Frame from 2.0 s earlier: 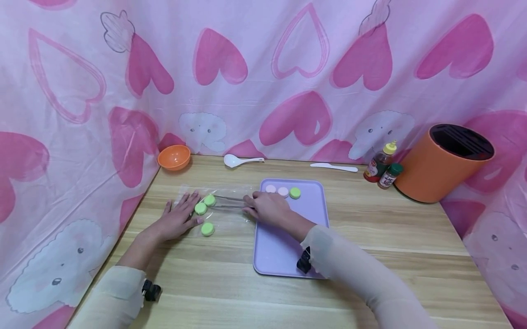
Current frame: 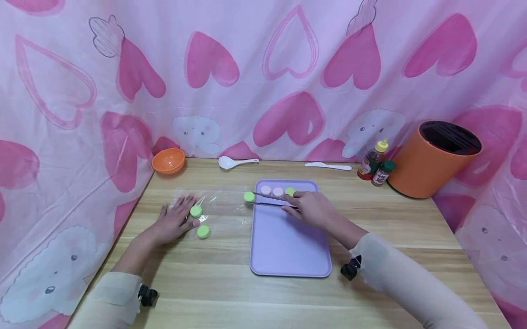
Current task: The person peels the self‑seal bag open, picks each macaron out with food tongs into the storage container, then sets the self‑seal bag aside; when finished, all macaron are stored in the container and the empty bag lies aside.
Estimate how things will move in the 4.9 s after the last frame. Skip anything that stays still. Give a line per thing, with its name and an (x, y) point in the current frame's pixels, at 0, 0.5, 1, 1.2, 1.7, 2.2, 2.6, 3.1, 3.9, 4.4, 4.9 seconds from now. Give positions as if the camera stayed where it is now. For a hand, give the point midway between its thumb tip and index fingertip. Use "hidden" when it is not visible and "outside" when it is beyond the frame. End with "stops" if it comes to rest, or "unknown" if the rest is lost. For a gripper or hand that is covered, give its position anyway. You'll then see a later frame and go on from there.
metal food tongs: (273, 201) (287, 205) (287, 205) (287, 205) (284, 203) (263, 209) (247, 219) (233, 225) (226, 227) (232, 223) (227, 226)
green macaron: (249, 197) (263, 199) stops
right hand: (283, 205) (298, 210) (298, 210) (298, 210) (295, 208) (273, 214) (259, 222) (247, 228) (242, 229) (246, 225) (242, 228)

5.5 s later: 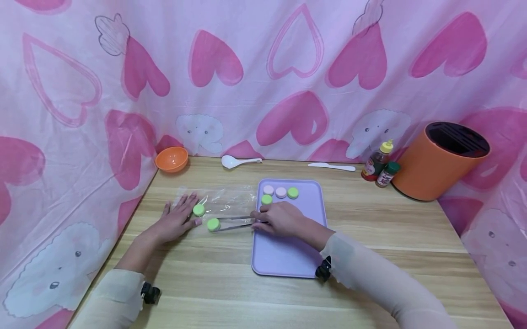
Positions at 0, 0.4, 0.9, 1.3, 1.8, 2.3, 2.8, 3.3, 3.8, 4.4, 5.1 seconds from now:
metal food tongs: (239, 222) (250, 217) (267, 210) (286, 206) (303, 206) (304, 208) (305, 208) (281, 207) (254, 208) (231, 209) (225, 208)
green macaron: (213, 224) (223, 217) (240, 208) (260, 201) (278, 200) stops
right hand: (252, 225) (262, 219) (279, 213) (299, 212) (316, 212) (317, 214) (318, 213) (295, 211) (267, 212) (246, 212) (240, 211)

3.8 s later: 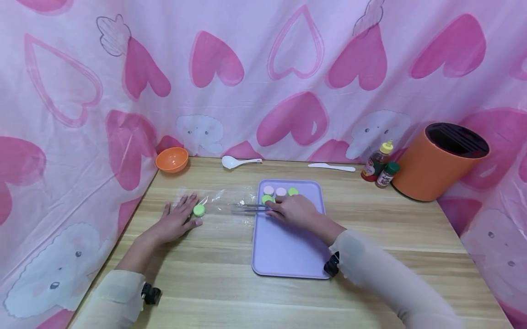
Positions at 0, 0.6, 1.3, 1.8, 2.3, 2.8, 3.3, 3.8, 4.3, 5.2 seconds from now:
metal food tongs: (254, 208) (232, 209) (225, 209) (223, 209) (227, 209) (244, 205) (266, 200) (293, 200) (314, 205) (317, 210)
green macaron: (199, 210) (199, 210) (199, 210) (198, 210) (203, 210) (217, 204) (240, 196) (266, 193) (288, 198) (291, 202)
right hand: (268, 212) (246, 213) (240, 211) (236, 213) (239, 212) (255, 208) (277, 205) (305, 205) (327, 212) (330, 217)

